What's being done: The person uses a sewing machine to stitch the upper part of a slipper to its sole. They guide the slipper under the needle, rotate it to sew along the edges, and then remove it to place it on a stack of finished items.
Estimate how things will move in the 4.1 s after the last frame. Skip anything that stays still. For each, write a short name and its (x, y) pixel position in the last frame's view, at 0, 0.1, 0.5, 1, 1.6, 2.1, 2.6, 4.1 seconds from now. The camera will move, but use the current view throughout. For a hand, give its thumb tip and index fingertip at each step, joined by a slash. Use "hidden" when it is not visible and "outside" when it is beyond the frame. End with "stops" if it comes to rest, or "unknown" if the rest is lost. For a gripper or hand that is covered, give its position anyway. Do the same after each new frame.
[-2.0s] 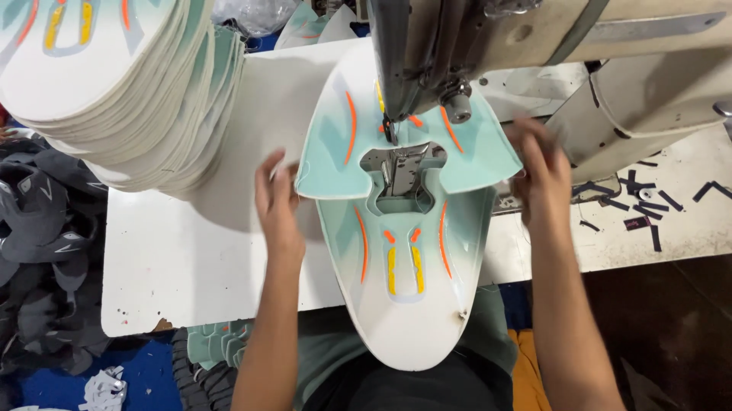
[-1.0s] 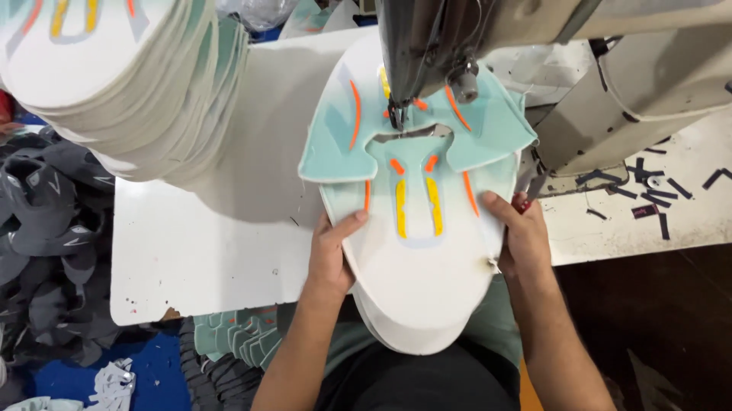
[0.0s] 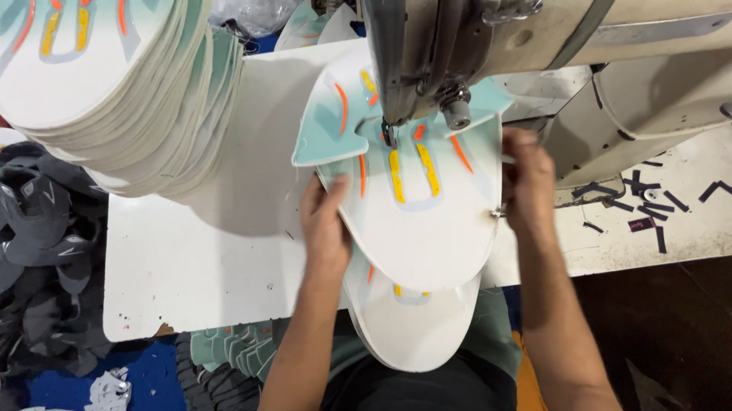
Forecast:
red-handled thread snips: (509, 166) (562, 145) (557, 158) (550, 174) (541, 193) (508, 149) (498, 115) (438, 254)
mint and white shoe upper: (389, 85) (389, 85) (372, 74) (373, 57) (302, 96) stops
mint and white shoe upper: (413, 175) (413, 176) (413, 176) (413, 176) (413, 176) (409, 166) (403, 131) (415, 143)
left hand: (342, 178)/(341, 160) (290, 185)/(291, 167) (323, 109)/(310, 75) (326, 96)/(321, 69) (278, 174)/(279, 164) (383, 218)/(367, 186) (371, 172)/(357, 146) (397, 226)/(385, 202)
right hand: (525, 135)/(498, 139) (589, 123)/(539, 128) (451, 119)/(461, 110) (416, 125)/(404, 86) (526, 181)/(529, 151) (462, 158)/(458, 140) (458, 126)/(462, 110) (440, 259)/(432, 202)

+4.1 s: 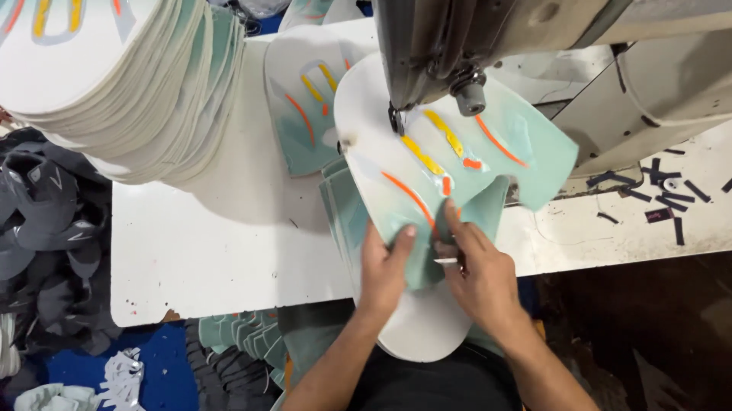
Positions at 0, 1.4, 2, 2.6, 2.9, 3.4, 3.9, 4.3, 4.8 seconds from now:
red-handled thread snips: (453, 258) (560, 212) (519, 254) (529, 208) (529, 170) hidden hidden hidden (531, 166)
mint and white shoe upper: (433, 146) (404, 100) (404, 100) (404, 100) (404, 100) (404, 100) (381, 59) (312, 79) (308, 84)
mint and white shoe upper: (421, 306) (421, 306) (425, 244) (423, 206) (424, 176) (422, 167) (422, 167) (422, 167) (424, 173)
left hand: (411, 228)/(398, 203) (316, 224)/(304, 206) (374, 272)/(335, 235) (372, 206)/(368, 189) (372, 179)/(366, 167) (273, 99)/(282, 97) (333, 92)/(322, 61) (283, 134)/(286, 109) (378, 237)/(374, 207)
right hand: (455, 263)/(447, 204) (530, 205)/(540, 176) (481, 249)/(488, 233) (487, 200)/(485, 183) (487, 167)/(486, 152) (510, 61)/(523, 53) (433, 121)/(418, 108) (504, 86)/(520, 74) (512, 167)/(512, 133)

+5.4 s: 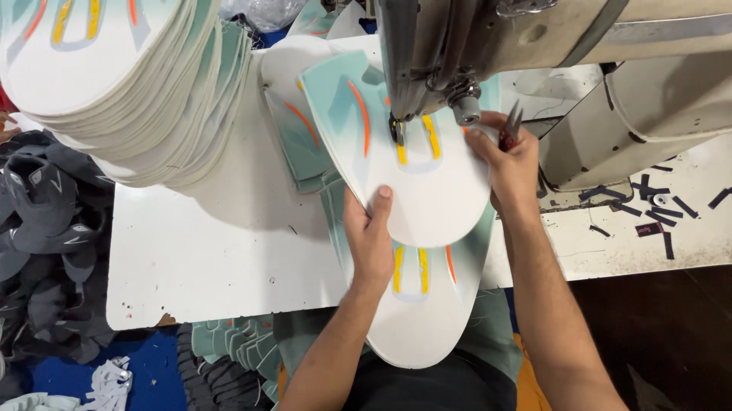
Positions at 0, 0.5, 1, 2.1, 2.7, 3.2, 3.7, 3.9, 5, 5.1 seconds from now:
red-handled thread snips: (510, 129) (502, 157) (537, 227) (534, 178) (529, 113) (495, 303) (522, 212) (521, 208) hidden hidden
mint and white shoe upper: (416, 140) (418, 130) (431, 131) (416, 156) (409, 103) (402, 99) (402, 99) (402, 99) (383, 83) (379, 70)
mint and white shoe upper: (411, 269) (411, 269) (411, 269) (411, 269) (411, 269) (408, 265) (420, 213) (420, 213) (416, 172) (416, 172)
left hand: (384, 189)/(374, 166) (363, 169)/(364, 149) (393, 192)/(396, 176) (333, 208)/(323, 188) (314, 149)/(312, 133) (383, 292)/(334, 253) (364, 215)/(362, 195) (364, 209)/(365, 189) (338, 106)/(322, 71) (338, 102)/(326, 66)
right hand: (474, 133)/(478, 119) (471, 151)/(476, 133) (501, 210)/(493, 190) (488, 185)/(496, 149) (493, 116)/(493, 96) (468, 296)/(487, 255) (486, 211)/(485, 194) (485, 204)/(483, 190) (453, 127)/(471, 110) (461, 126)/(470, 121)

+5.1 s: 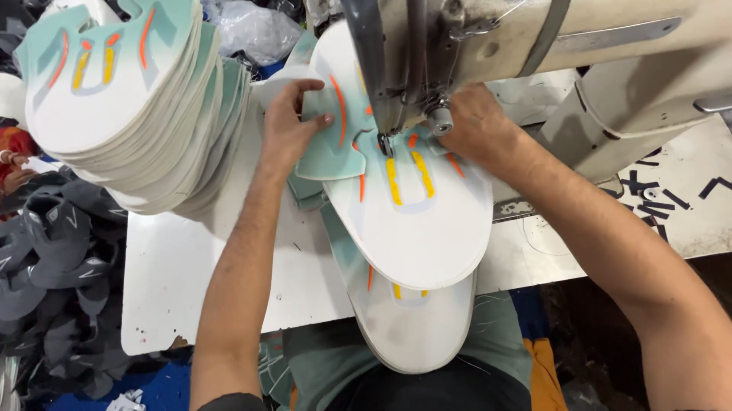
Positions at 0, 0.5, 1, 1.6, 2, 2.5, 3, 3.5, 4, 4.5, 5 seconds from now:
red-handled thread snips: hidden hidden (501, 172) (486, 135) (475, 197) (496, 193) (436, 257) (510, 202) (510, 149) (468, 241) (306, 206)
mint and white shoe upper: (366, 89) (321, 59) (309, 107) stops
mint and white shoe upper: (408, 179) (408, 179) (411, 179) (404, 146) (411, 141) (414, 137) (418, 160) (407, 166) (401, 129) (391, 112) (391, 112)
left hand: (332, 120)/(320, 88) (297, 116)/(284, 82) (354, 239)/(349, 212) (367, 189)/(357, 167) (365, 186)/(357, 167) (372, 189)/(368, 177) (399, 240)/(387, 218) (323, 218)/(318, 201) (315, 173)/(311, 162) (303, 230)/(319, 231) (264, 243)/(283, 246)
right hand: (447, 136)/(456, 131) (460, 113)/(459, 106) (459, 178)/(464, 145) (451, 139)/(455, 123) (450, 185)/(462, 157) (480, 178)/(484, 146) (435, 254)/(432, 206) (476, 195)/(487, 158) (470, 149)/(473, 135) (475, 219)/(446, 224) (305, 192)/(307, 217)

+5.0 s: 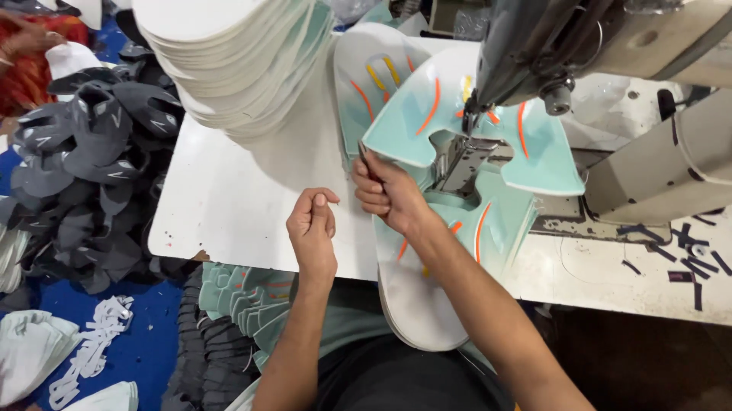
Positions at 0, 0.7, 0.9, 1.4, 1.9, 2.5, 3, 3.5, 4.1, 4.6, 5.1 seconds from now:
red-handled thread snips: (368, 166) (420, 241) (386, 196) (448, 257) (547, 290) (573, 220) (587, 171) hidden hidden hidden (587, 156)
mint and white shoe upper: (480, 94) (480, 94) (480, 94) (480, 94) (480, 94) (480, 94) (480, 94) (480, 94) (460, 48) (404, 58) (440, 39)
mint and white shoe upper: (429, 268) (429, 268) (429, 268) (429, 268) (444, 258) (470, 206) (483, 164) (481, 156) stops
left hand: (320, 192)/(337, 200) (340, 176)/(346, 186) (331, 188)/(337, 200) (254, 204)/(226, 182) (415, 265)/(380, 223) (427, 197)/(427, 179) (437, 161)/(431, 137) (342, 81)/(332, 64) (410, 73)/(412, 40) (358, 127)/(359, 105) (458, 207)/(444, 177)
right hand: (370, 151)/(367, 177) (425, 227)/(408, 244) (387, 175)/(373, 196) (446, 247)/(435, 249) (513, 282)/(528, 262) (533, 210)/(529, 198) (542, 164)/(540, 159) (662, 75)/(652, 79) (513, 108)/(501, 99) (548, 120)/(586, 90) (541, 153)/(544, 134)

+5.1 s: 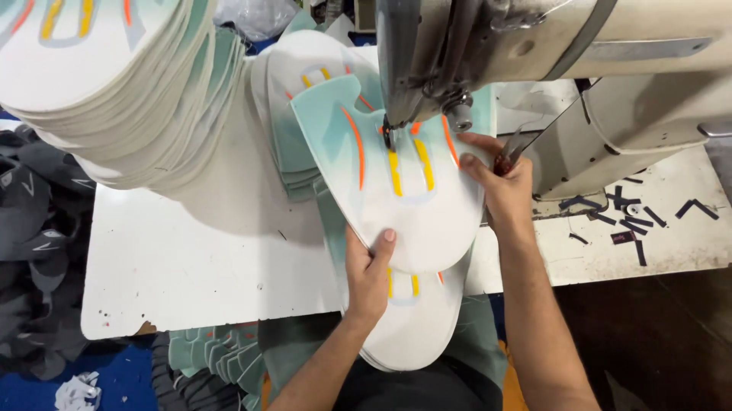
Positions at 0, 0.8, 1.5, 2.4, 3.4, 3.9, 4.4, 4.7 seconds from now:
red-handled thread snips: (507, 155) (492, 193) (479, 211) (514, 185) (483, 309) (501, 254) (510, 213) (504, 190)
mint and white shoe upper: (409, 169) (410, 134) (421, 139) (405, 145) (390, 124) stops
mint and white shoe upper: (403, 283) (403, 283) (403, 283) (403, 283) (397, 286) (410, 261) (417, 219) (411, 197)
left hand: (392, 230)/(376, 199) (357, 182)/(349, 159) (367, 185)/(369, 170) (314, 202)/(307, 184) (364, 303)/(320, 270) (360, 274)/(355, 239) (361, 217)/(358, 197) (356, 200)/(355, 182)
right hand: (465, 158)/(465, 139) (459, 186)/(464, 159) (458, 205)/(464, 168) (470, 182)/(475, 157) (456, 304)/(465, 273) (463, 250)/(470, 230) (470, 204)/(472, 182) (465, 186)/(464, 171)

